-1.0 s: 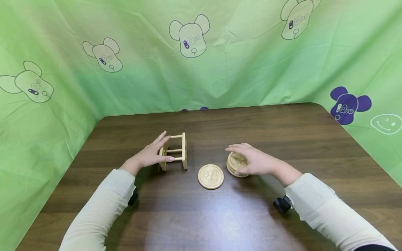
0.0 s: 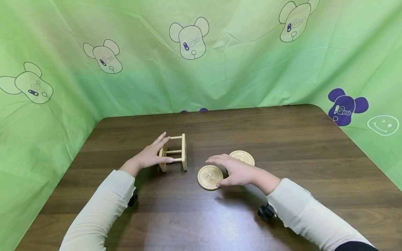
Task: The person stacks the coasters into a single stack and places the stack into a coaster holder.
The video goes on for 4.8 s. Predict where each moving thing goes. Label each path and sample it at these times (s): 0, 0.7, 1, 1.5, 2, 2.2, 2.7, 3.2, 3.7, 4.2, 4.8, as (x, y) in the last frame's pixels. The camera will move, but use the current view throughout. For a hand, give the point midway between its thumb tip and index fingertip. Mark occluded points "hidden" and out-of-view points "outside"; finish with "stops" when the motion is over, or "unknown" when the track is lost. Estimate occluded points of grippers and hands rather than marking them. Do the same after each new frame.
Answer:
round wooden coaster: (210, 177) (210, 177) (209, 178) (208, 178) (208, 178) (208, 178) (208, 179) (209, 179) (214, 175) (227, 168) (238, 164)
right hand: (222, 173) (215, 180) (214, 181) (214, 182) (215, 181) (214, 181) (215, 181) (216, 180) (221, 176) (234, 169) (245, 163)

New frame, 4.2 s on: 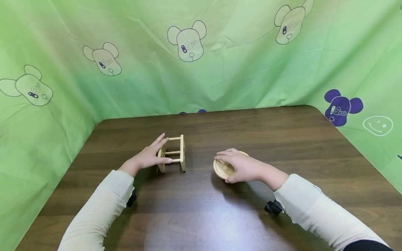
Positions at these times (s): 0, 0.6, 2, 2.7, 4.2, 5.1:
round wooden coaster: (224, 168) (236, 165) (237, 162) (237, 161) hidden hidden
stack of round wooden coasters: (241, 155) (241, 155) (241, 155) (241, 155) (241, 155) (240, 165)
right hand: (231, 169) (243, 163) (245, 162) (246, 157) (261, 166) (258, 167)

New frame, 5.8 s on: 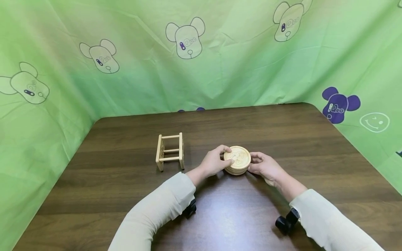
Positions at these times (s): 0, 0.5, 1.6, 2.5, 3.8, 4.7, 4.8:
stack of round wooden coasters: (237, 160) (235, 159) (231, 159) (227, 152) (185, 136) (173, 138) (173, 139)
left hand: (243, 156) (240, 155) (235, 157) (228, 150) (186, 133) (174, 137) (174, 137)
right hand: (258, 161) (254, 162) (247, 161) (243, 154) (199, 133) (184, 137) (184, 138)

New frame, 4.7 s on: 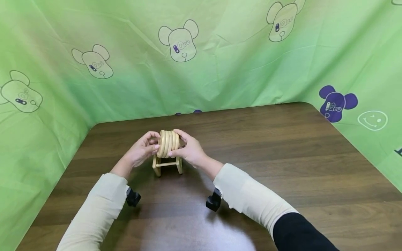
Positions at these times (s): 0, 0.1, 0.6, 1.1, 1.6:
stack of round wooden coasters: (169, 144) (169, 144) (169, 146) (164, 151) (167, 151)

